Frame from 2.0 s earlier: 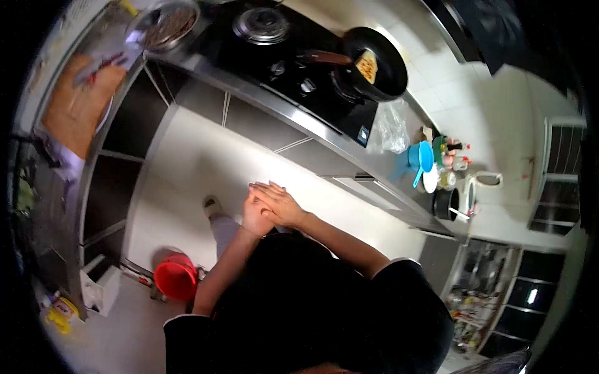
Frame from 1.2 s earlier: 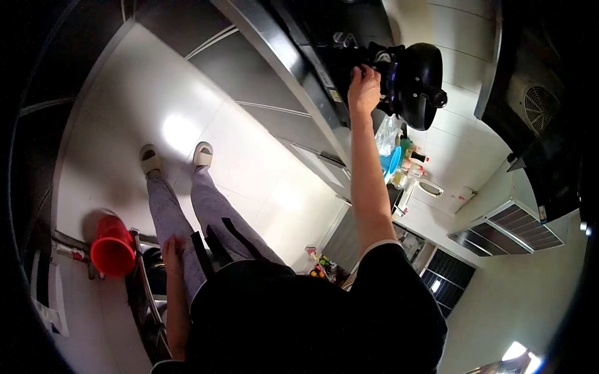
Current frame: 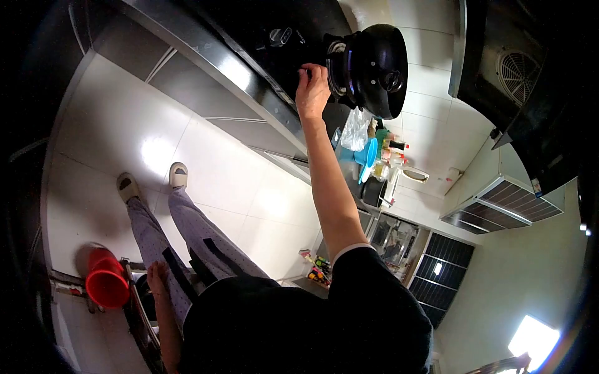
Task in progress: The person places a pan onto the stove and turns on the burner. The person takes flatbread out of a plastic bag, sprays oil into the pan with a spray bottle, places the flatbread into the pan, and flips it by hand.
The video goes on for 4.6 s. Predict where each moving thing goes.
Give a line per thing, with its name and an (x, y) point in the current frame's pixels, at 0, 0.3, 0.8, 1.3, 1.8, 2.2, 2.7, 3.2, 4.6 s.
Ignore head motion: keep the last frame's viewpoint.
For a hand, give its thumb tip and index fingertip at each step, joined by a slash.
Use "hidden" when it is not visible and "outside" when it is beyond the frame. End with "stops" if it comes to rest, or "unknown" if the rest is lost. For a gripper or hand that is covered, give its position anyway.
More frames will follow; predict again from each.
folded browned flatbread: (375, 72) (375, 72) (375, 72) (375, 72) (375, 72) (375, 72) (375, 72) (373, 74) (359, 77)
left hand: (155, 264)/(157, 262) (156, 267)/(158, 264) (158, 267)/(160, 264) (155, 268)/(158, 265) (145, 253)/(142, 239) (300, 210)/(306, 213) (394, 205)/(381, 207) (405, 76)/(387, 66) (413, 91)/(407, 71)
right hand: (305, 71)/(308, 67) (305, 73)/(307, 69) (302, 73)/(303, 68) (300, 82)/(309, 70) (258, 247)/(258, 245) (306, 251)/(303, 217) (359, 184)/(362, 170) (400, 84)/(402, 80) (381, 68)/(377, 66)

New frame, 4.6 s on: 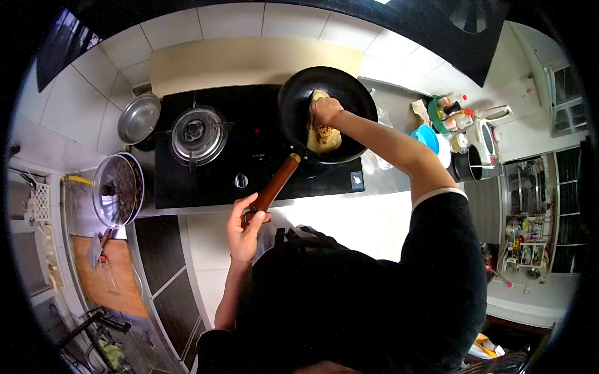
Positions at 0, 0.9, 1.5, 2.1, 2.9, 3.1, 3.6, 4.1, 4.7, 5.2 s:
left hand: (263, 211)/(257, 194) (245, 218)/(244, 200) (217, 231)/(220, 214) (234, 222)/(240, 214) (299, 297)/(287, 290) (307, 305)/(292, 300) (299, 318)/(288, 313) (253, 318)/(253, 311) (309, 276)/(308, 267) (428, 256)/(434, 253)
right hand: (320, 115)/(318, 114) (344, 95)/(345, 88) (346, 130)/(329, 104) (363, 227)/(368, 205) (348, 290)/(346, 281) (363, 294)/(362, 289) (315, 305)/(315, 302) (345, 296)/(346, 291) (357, 287)/(367, 270) (434, 287)/(437, 265)

